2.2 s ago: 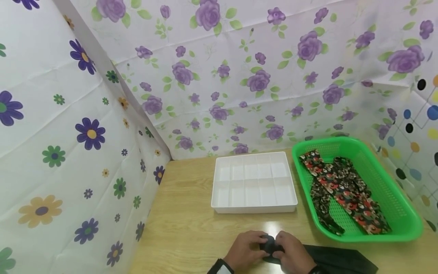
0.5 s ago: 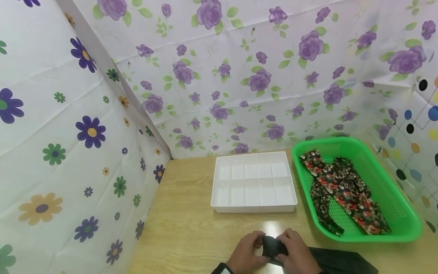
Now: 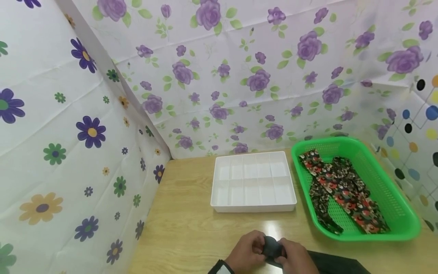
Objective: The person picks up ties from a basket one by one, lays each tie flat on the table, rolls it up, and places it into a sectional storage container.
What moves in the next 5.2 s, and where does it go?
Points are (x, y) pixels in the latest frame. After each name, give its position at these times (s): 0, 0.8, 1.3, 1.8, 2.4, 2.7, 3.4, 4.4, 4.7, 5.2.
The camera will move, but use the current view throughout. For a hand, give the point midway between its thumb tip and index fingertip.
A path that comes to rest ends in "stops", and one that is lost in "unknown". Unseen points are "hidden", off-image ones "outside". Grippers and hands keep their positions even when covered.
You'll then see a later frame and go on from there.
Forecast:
left hand: (262, 248) (261, 250) (266, 247) (264, 244) (266, 246) (267, 245) (269, 246) (270, 247) (271, 246) (273, 245)
right hand: (272, 253) (270, 251) (272, 249) (270, 244) (264, 245) (270, 245) (269, 242) (267, 247) (272, 246) (276, 245)

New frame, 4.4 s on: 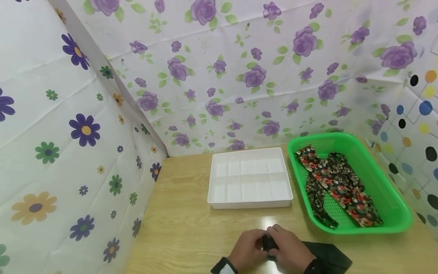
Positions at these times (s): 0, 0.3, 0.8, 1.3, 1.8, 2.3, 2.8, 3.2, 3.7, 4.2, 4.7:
right hand: (264, 243) (269, 241) (273, 241) (268, 238) (270, 236) (273, 242) (272, 244) (275, 244) (269, 241) stops

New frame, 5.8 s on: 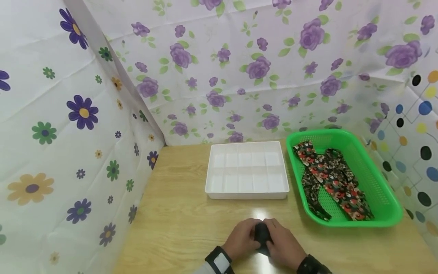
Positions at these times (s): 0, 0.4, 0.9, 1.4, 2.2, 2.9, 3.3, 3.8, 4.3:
dark green tie: (262, 234) (265, 234) (261, 226) (260, 224) (263, 226) (264, 223) (264, 221) (265, 223) (261, 225)
left hand: (258, 231) (259, 233) (257, 224) (259, 222) (256, 225) (258, 222) stops
right hand: (260, 229) (268, 231) (261, 221) (260, 220) (264, 220) (266, 219) (265, 215) (269, 219) (259, 218)

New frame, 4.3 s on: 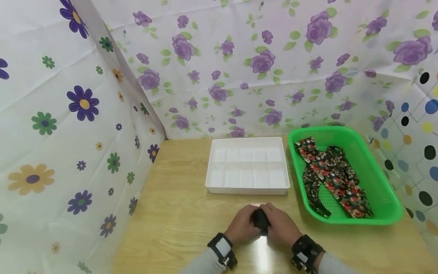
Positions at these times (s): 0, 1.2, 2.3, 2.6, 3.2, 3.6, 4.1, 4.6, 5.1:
dark green tie: (261, 220) (264, 219) (264, 210) (263, 207) (257, 197) (246, 193) (226, 179) (217, 169) (215, 169)
left hand: (258, 216) (258, 216) (257, 207) (262, 205) (251, 193) (240, 187) (218, 174) (205, 174) (206, 175)
right hand: (259, 214) (263, 214) (260, 210) (260, 210) (255, 194) (247, 191) (226, 176) (219, 168) (217, 170)

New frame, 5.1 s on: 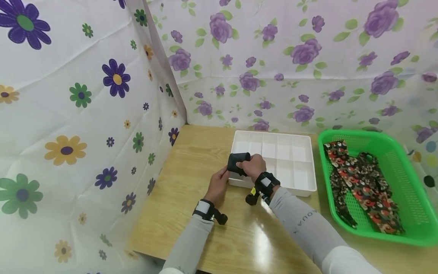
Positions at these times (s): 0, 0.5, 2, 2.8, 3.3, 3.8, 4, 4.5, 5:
dark green tie: (237, 162) (236, 165) (236, 169) (235, 169) (241, 170) stops
red floral patterned tie: (362, 187) (362, 187) (362, 187) (362, 187) (362, 187) (362, 187) (362, 187) (355, 175) hidden
left hand: (226, 166) (226, 166) (229, 167) (228, 167) (230, 168) (254, 178) (274, 191) (280, 200) (290, 195)
right hand: (239, 162) (238, 165) (240, 167) (237, 171) (269, 158) (383, 172) (380, 193) (357, 189) unknown

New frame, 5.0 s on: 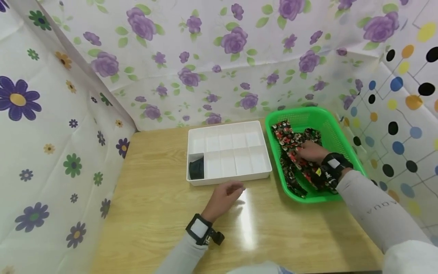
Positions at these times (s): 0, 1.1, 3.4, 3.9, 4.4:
red floral patterned tie: hidden (259, 154) (280, 217) (265, 217) (261, 216)
left hand: (243, 184) (247, 161) (170, 217) (165, 206) (164, 201)

